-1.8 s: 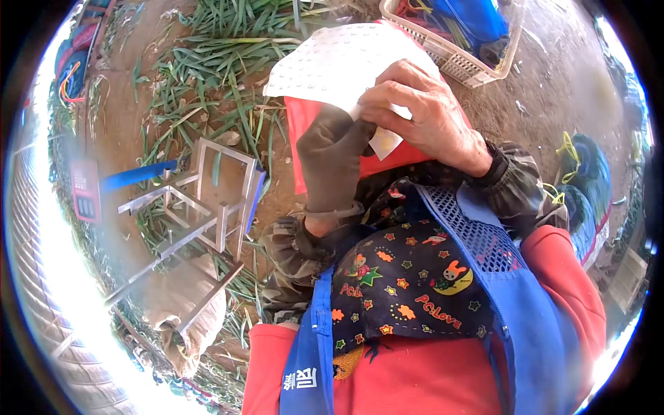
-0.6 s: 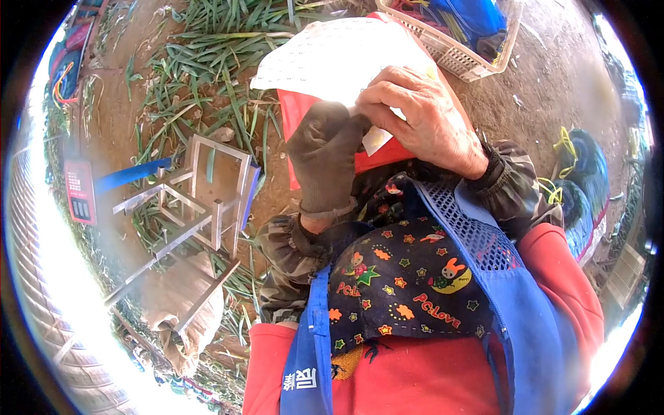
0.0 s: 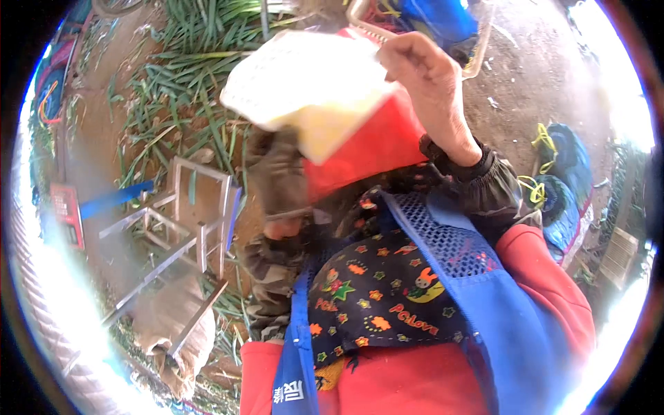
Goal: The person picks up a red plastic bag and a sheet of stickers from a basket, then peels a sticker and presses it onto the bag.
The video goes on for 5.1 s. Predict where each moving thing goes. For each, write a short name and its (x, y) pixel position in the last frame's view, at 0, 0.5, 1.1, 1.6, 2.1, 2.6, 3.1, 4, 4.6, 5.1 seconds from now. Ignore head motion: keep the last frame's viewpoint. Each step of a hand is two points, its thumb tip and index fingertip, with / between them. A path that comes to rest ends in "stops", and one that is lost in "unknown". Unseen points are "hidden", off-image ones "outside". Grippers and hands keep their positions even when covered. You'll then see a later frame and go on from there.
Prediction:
white and yellow sticker sheet: (306, 85) (276, 85) (281, 84) (278, 86) (277, 87) (237, 82) (294, 79) (281, 84) stops
red plastic bag: (365, 143) (365, 143) (365, 143) (365, 143) (377, 114) (361, 122) (363, 162) (333, 185) stops
left hand: (293, 128)/(287, 113) (256, 131)/(262, 120) (258, 129)/(265, 116) (257, 133)/(264, 121) (252, 134)/(258, 121) (213, 128)/(220, 114) (275, 122)/(268, 102) (307, 118)/(298, 97) (306, 118)/(297, 102) (304, 119)/(300, 111)
right hand: (385, 62)/(382, 58) (372, 60)/(366, 51) (372, 91)/(362, 62) (420, 65)/(412, 65) (429, 76)/(428, 76) (419, 141)/(412, 130) (370, 199)/(354, 184) (310, 105)/(311, 93) (313, 96)/(312, 88) (314, 105)/(312, 100)

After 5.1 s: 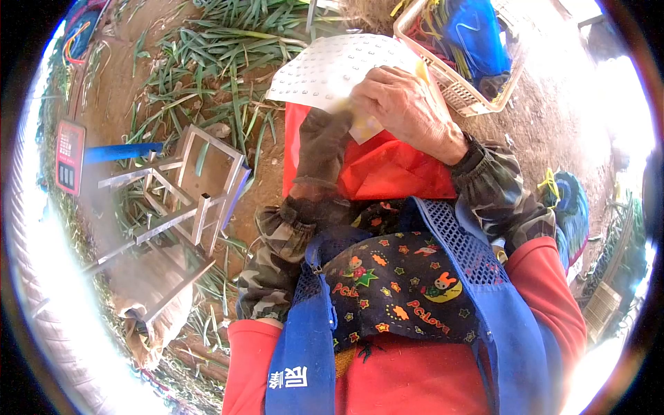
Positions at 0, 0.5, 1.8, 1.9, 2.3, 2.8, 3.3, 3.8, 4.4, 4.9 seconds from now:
white and yellow sticker sheet: (334, 73) (337, 77) (313, 81) (296, 82) (312, 73) (325, 80) (320, 77) (338, 80) (336, 76) (329, 80)
red plastic bag: (384, 140) (384, 140) (377, 118) (374, 119) (372, 166) (389, 179) stops
red plastic bag: hidden hidden hidden hidden (407, 85) (403, 106) (411, 104) (394, 138) stops
small round sticker: hidden hidden (365, 117) (369, 112) (338, 143) stops
left hand: (348, 114)/(346, 105) (326, 107)/(327, 88) (283, 113)/(290, 105) (266, 116)/(274, 103) (278, 98)/(282, 81) (289, 109)/(298, 97) (288, 114)/(301, 101) (326, 110)/(323, 91) (344, 106)/(353, 86) (342, 105)/(343, 91)
right hand: (364, 103)/(362, 97) (381, 73)/(381, 67) (386, 147)/(377, 118) (388, 152)/(380, 118) (391, 168)/(373, 141) (438, 87)/(437, 88) (456, 96)/(460, 90) (387, 80)/(386, 68) (358, 90)/(362, 78) (360, 99)/(359, 92)

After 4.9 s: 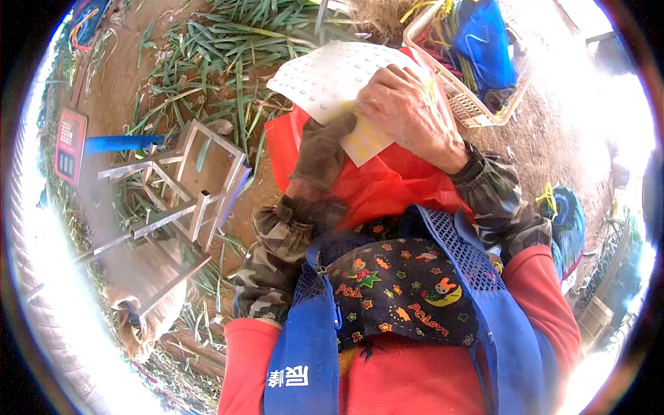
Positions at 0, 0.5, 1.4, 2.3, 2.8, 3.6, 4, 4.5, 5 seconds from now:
red plastic bag: (394, 160) (394, 160) (394, 160) (413, 116) (429, 115) (379, 173) (382, 184) stops
left hand: (349, 113)/(351, 99) (348, 114)/(349, 100) (303, 115)/(319, 101) (302, 112)/(315, 102) (298, 115)/(308, 101) (308, 120)/(318, 99) (340, 119)/(345, 105) (334, 118)/(343, 103) (343, 112)/(345, 105)
right hand: (368, 109)/(368, 101) (374, 90)/(373, 84) (417, 121)/(409, 99) (450, 103)/(443, 111) (472, 103)/(481, 102) (374, 216)/(373, 198) (395, 110)/(389, 101) (368, 132)/(366, 124) (374, 109)/(376, 99)

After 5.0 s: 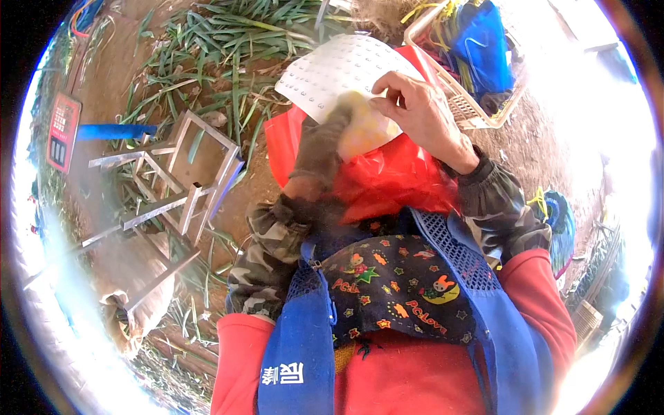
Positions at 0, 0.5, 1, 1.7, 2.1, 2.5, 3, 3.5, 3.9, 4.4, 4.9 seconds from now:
white and yellow sticker sheet: (342, 85) (336, 92) (343, 89) (347, 90) (337, 81) (328, 78) (329, 79) (327, 80) (334, 82) (325, 83) (309, 80)
red plastic bag: (389, 181) (389, 181) (389, 181) (389, 181) (390, 143) (392, 137) (392, 136) (384, 150) (382, 156) (376, 154) (382, 142)
small round sticker: hidden hidden hidden hidden (397, 82) (413, 84) (388, 75) hidden hidden hidden hidden
left hand: (346, 105)/(347, 99) (347, 113)/(352, 95) (356, 115)/(358, 107) (331, 102)/(347, 94) (303, 100)/(323, 85) (298, 99)/(316, 88) (300, 97)/(314, 86) (305, 105)/(320, 101) (300, 106)/(326, 93) (291, 111)/(311, 93) (277, 108)/(295, 108)
right hand: (378, 103)/(381, 93) (368, 103)/(371, 90) (370, 100)/(373, 92) (399, 67)/(400, 62) (403, 89)/(406, 84) (416, 88)/(418, 88) (393, 73)/(391, 77) (360, 108)/(360, 102) (363, 100)/(364, 96) (371, 121)/(361, 112) (390, 141)/(388, 103)

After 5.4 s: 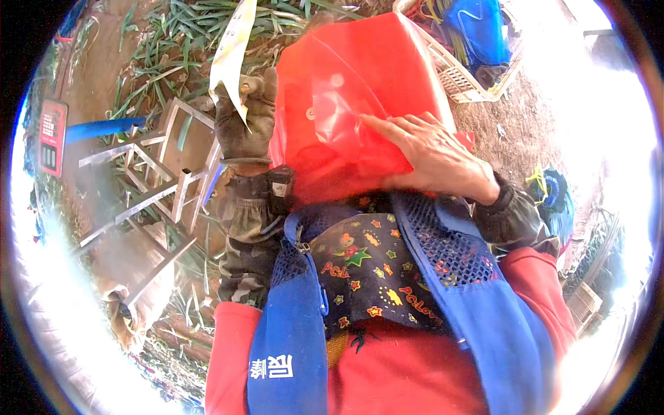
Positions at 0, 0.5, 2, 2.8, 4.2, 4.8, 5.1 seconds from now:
white and yellow sticker sheet: (232, 54) (271, 41) (326, 66) (318, 51) stops
red plastic bag: (353, 114) (459, 85) hidden hidden hidden hidden hidden
left hand: (211, 86)/(226, 88) (242, 73)/(258, 60) (306, 78)/(325, 68) (332, 98)/(330, 87) (326, 95)/(324, 94) (328, 100)/(331, 89) (330, 107)/(326, 103)
right hand: (391, 176)/(372, 114) (493, 86)/(487, 72) (429, 57)/(424, 49) (320, 91)/(314, 84) (315, 87)/(314, 79) (315, 90)/(315, 78) (320, 94)/(315, 84)

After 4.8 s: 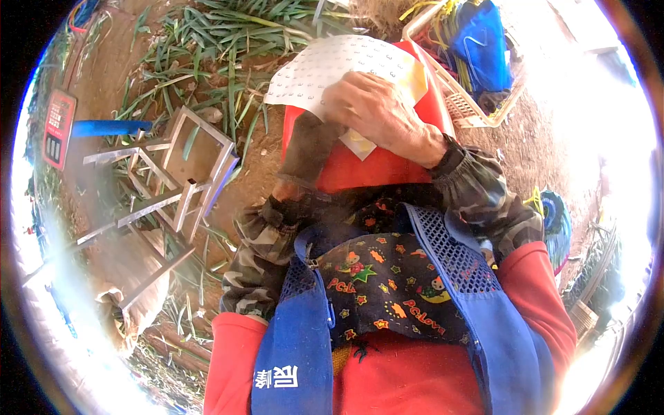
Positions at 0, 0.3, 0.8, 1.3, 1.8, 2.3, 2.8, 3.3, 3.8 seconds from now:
white and yellow sticker sheet: (334, 75) (334, 73) (332, 78) (335, 70) (338, 70) (340, 71) (307, 68) stops
red plastic bag: (376, 164) (376, 164) (376, 164) (376, 164) (376, 164) (376, 164) (376, 164) (376, 164) (389, 125)
small round sticker: hidden hidden hidden hidden hidden (387, 44) (379, 66) (372, 83) (372, 83)
left hand: (343, 124)/(345, 113) (343, 130)/(338, 126) (339, 110)/(335, 101) (334, 114)/(330, 116) (338, 122)/(335, 123) (307, 104)/(309, 91) (278, 110)/(285, 104) (278, 111)/(287, 108) (276, 110)/(284, 110)
right hand: (333, 114)/(334, 102) (338, 118)/(334, 108) (344, 89)/(344, 86) (333, 103)/(329, 98) (336, 102)/(335, 98) (388, 47)/(392, 43) (378, 81)/(376, 76) (394, 110)/(388, 96) (442, 100)/(435, 106)

